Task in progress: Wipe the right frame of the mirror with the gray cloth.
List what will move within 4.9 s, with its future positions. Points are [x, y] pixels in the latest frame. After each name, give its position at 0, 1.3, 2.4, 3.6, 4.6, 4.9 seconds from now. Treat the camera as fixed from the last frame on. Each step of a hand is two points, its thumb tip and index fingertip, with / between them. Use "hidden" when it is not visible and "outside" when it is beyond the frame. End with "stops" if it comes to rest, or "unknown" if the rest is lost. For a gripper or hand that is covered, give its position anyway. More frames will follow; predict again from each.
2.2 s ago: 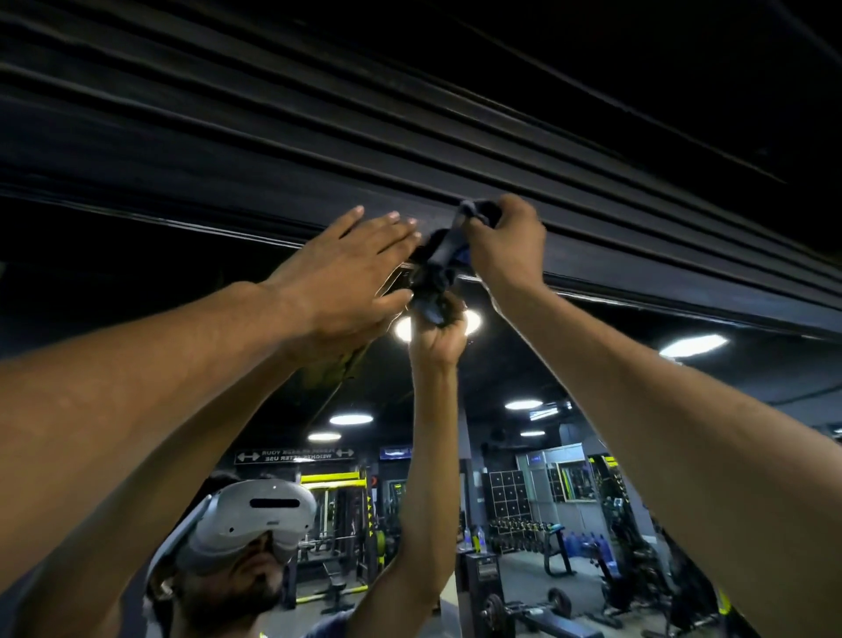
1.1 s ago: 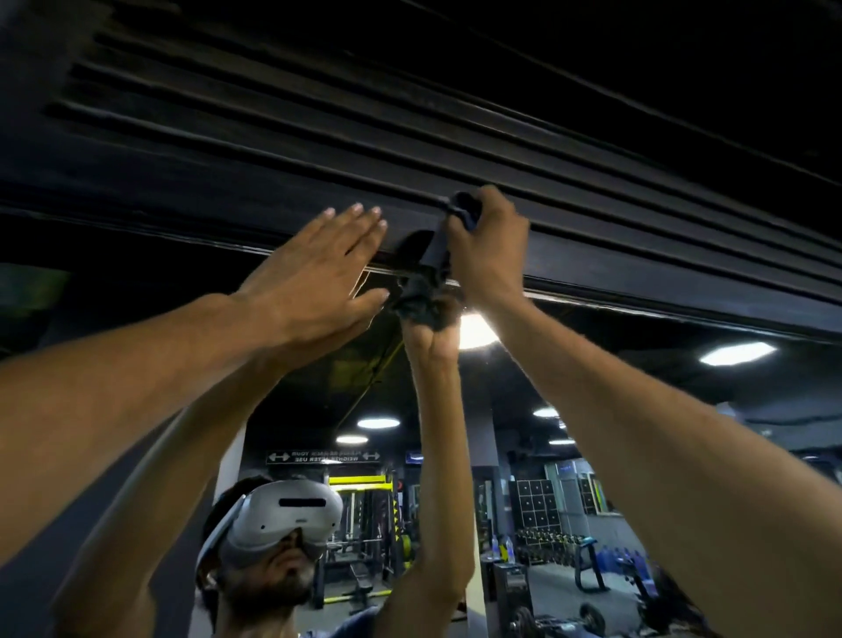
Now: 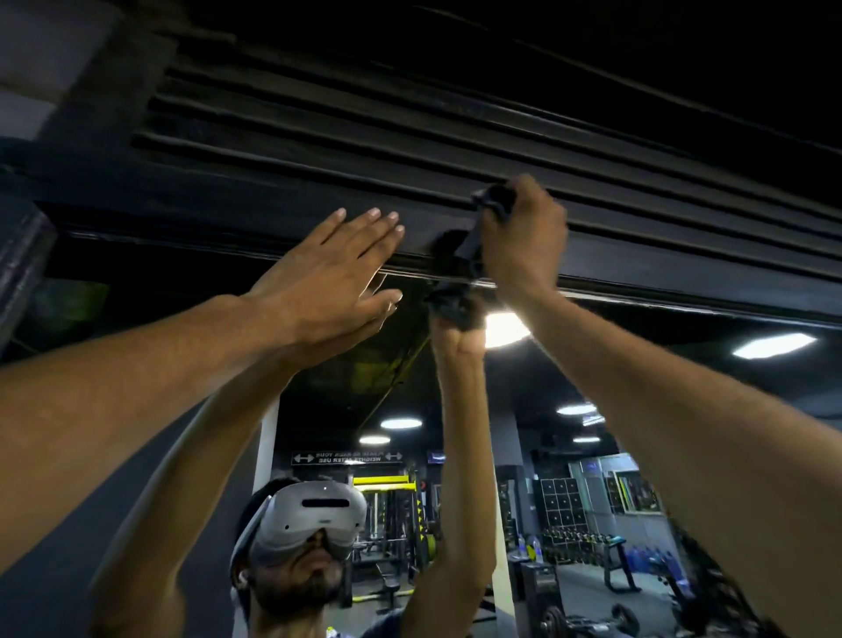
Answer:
gray cloth: [484, 226] [396, 230] [315, 203] [43, 132] [40, 145] outside
left hand: [399, 288]/[400, 219] [263, 281]/[274, 205] [199, 272]/[227, 196] outside/[23, 187] outside/[0, 212] outside
right hand: [488, 209]/[496, 200] [398, 209]/[405, 198] [315, 184]/[320, 176] [31, 124]/[26, 115] [39, 129]/[36, 119] outside

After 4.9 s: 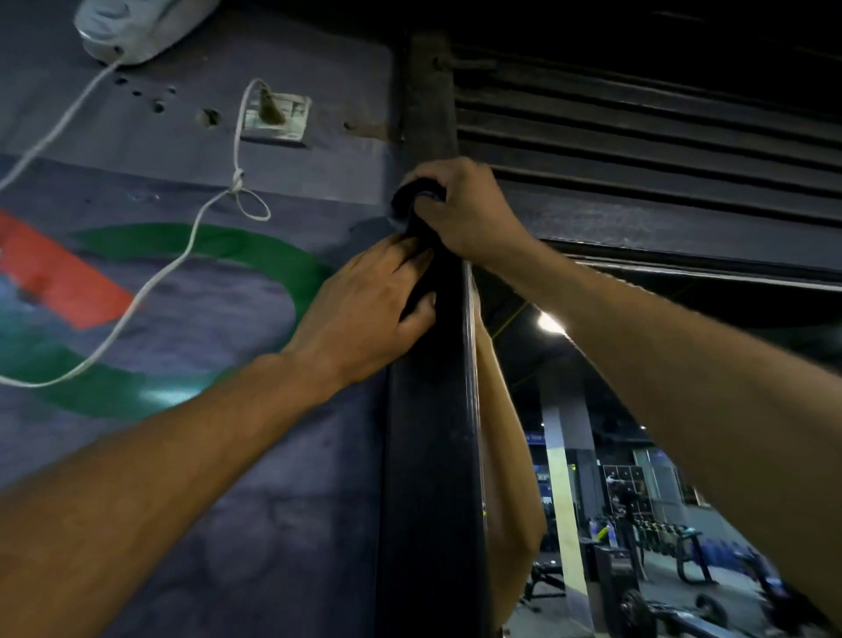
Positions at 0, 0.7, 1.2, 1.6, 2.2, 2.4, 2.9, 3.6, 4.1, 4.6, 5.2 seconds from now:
gray cloth: [418, 208] outside hidden hidden hidden hidden hidden hidden hidden hidden hidden
left hand: [432, 296]/[423, 255] outside unknown
right hand: [427, 203]/[414, 202] outside unknown

